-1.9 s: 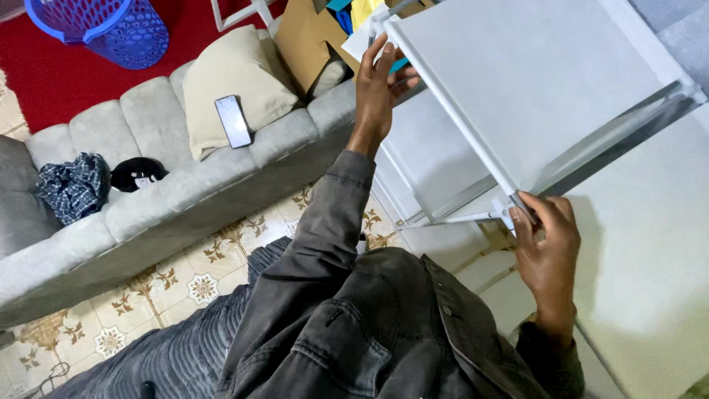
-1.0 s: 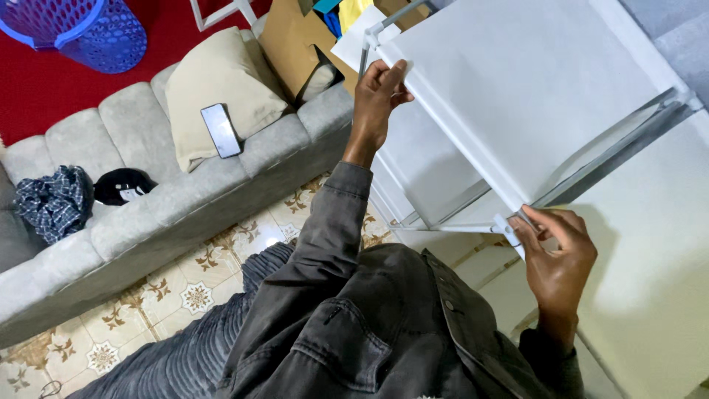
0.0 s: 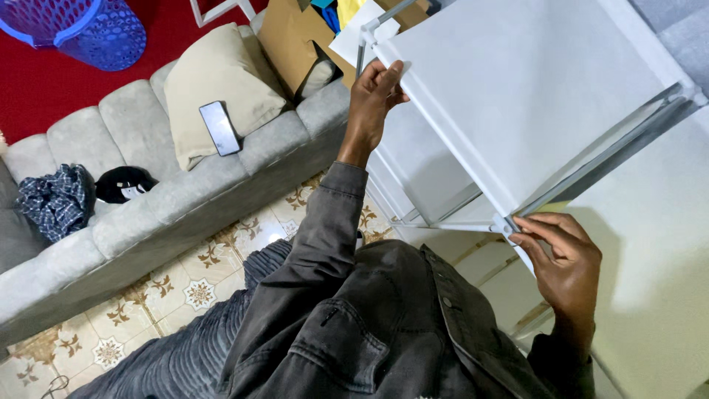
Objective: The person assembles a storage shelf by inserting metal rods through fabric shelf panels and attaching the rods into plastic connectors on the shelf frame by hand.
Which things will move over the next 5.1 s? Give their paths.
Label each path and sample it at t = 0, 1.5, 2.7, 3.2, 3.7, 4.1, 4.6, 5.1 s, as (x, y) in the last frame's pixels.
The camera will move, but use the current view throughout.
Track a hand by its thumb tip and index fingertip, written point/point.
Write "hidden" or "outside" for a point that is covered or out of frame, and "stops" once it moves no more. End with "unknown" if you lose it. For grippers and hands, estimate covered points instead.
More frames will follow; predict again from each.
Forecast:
white fabric shelf panel with rod: (530, 94) (534, 92) (538, 85) (531, 82) (525, 86) (488, 77) (483, 77) (477, 82)
left hand: (397, 66)/(395, 76) (401, 63)/(396, 78) (359, 32)/(358, 9) (362, 47)/(365, 3) (367, 50)/(361, 3) (404, 107)/(403, 102) (512, 190)/(514, 191) (497, 172)/(501, 180)
right hand: (513, 236)/(517, 216) (517, 237)/(521, 217) (516, 232)/(523, 215) (516, 225)/(517, 211) (517, 213)/(519, 202) (498, 219)/(513, 194) (505, 211)/(531, 184) (502, 211)/(517, 185)

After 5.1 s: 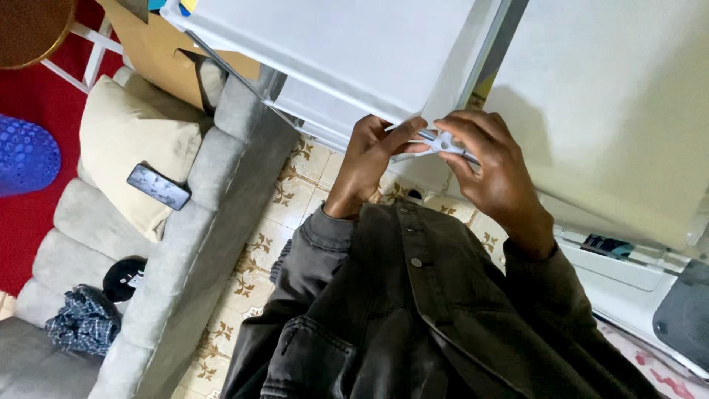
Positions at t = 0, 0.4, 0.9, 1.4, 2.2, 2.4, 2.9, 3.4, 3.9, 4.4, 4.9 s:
white fabric shelf panel with rod: (338, 44) (322, 48) (324, 51) (321, 52) (374, 49) (352, 46) (371, 51) (380, 43) outside outside outside
left hand: (412, 121)/(422, 125) (404, 123)/(416, 131) (402, 124)/(415, 132) (404, 132)/(404, 132) (202, 19)/(153, 6) (190, 5)/outside (206, 12)/outside (206, 18)/(215, 2) (212, 21)/(221, 20) (224, 37)/(212, 15) (217, 44)/(215, 20)
right hand: (436, 157)/(435, 125) (432, 161)/(425, 131) (435, 164)/(415, 135) (432, 160)/(430, 132) (480, 153)/(468, 133) (474, 155)/(463, 157) (471, 154)/(461, 156) (460, 157)/(457, 143) (428, 191)/(427, 188) (413, 164)/(418, 137) (336, 49)/(351, 33)

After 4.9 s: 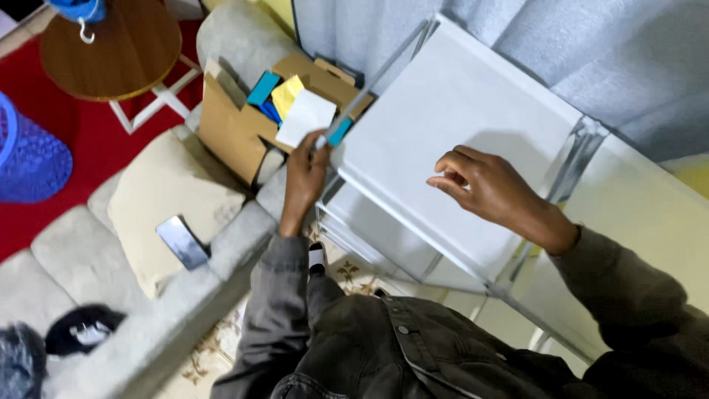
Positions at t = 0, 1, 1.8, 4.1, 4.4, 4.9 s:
white fabric shelf panel with rod: (456, 139) (406, 111) (421, 115) (515, 151) stops
left hand: (321, 147)/(325, 129) (310, 138)/(314, 160) (312, 143)/(318, 160) (521, 299)/(524, 268) (484, 278)/(524, 273) (497, 305)/(520, 276)
right hand: (432, 185)/(444, 176) (421, 26)/(425, 13) (429, 28)/(441, 13) (598, 153)/(606, 144) (584, 231)/(571, 185) (542, 320)/(555, 293)

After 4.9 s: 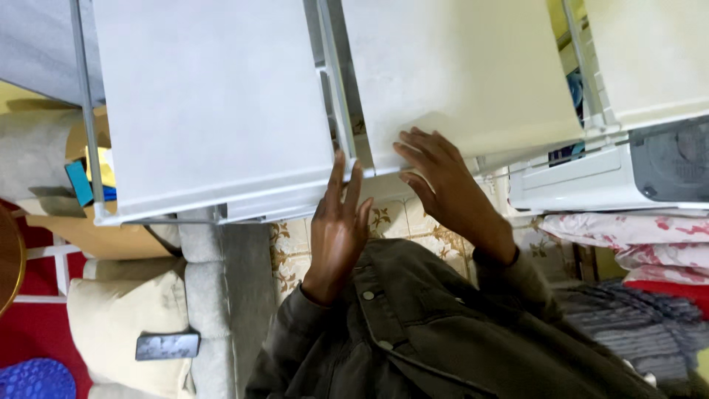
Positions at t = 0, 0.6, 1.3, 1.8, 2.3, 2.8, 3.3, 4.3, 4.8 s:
left hand: (366, 200)/(354, 164) (390, 219)/(384, 198) (622, 205)/(615, 187) (590, 258)/(577, 241) (549, 295)/(533, 279) (512, 302)/(495, 288) (504, 304)/(486, 295) (519, 367)/(499, 362) outside
right hand: (399, 182)/(392, 151) (450, 209)/(454, 177) (664, 178)/(679, 137) (580, 214)/(586, 165) (554, 300)/(534, 272) (558, 314)/(531, 289) (553, 319)/(521, 304) (533, 384)/(505, 384) outside

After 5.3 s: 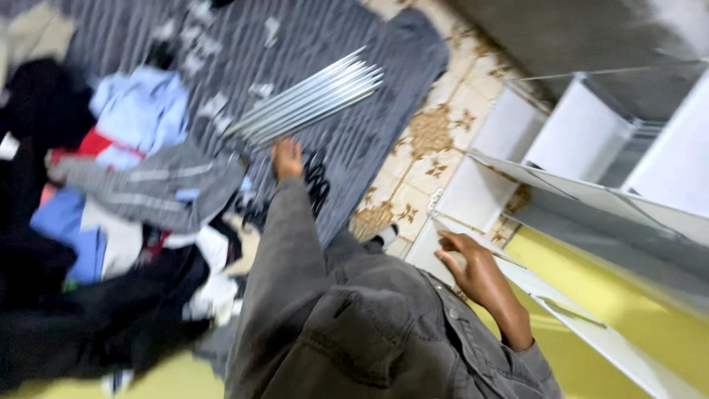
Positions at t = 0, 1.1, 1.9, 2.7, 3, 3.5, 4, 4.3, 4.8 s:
silver metal rod: hidden (387, 224) outside outside outside outside outside outside outside
left hand: (271, 122)/(273, 113) (361, 195)/(366, 192) outside outside outside outside outside outside outside
right hand: (440, 254)/(445, 231) (437, 284)/(447, 255) outside outside outside outside outside outside outside

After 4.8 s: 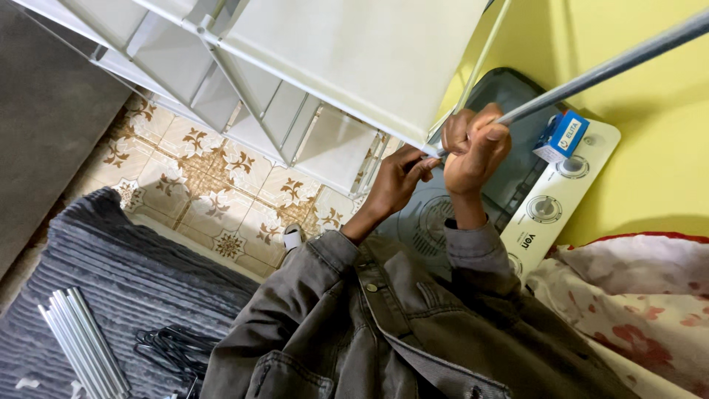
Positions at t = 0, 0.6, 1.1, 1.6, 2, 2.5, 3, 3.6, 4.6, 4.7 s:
silver metal rod: (554, 98) (429, 103) stops
left hand: (434, 163)/(437, 159) (380, 194)/(385, 186) (222, 246)/(230, 241) (59, 243)/(76, 237) (1, 217)/(17, 213) outside outside outside outside outside
right hand: (490, 133)/(475, 139) (448, 155)/(464, 138) (273, 211)/(277, 208) (59, 206)/(70, 203) outside outside outside outside outside outside

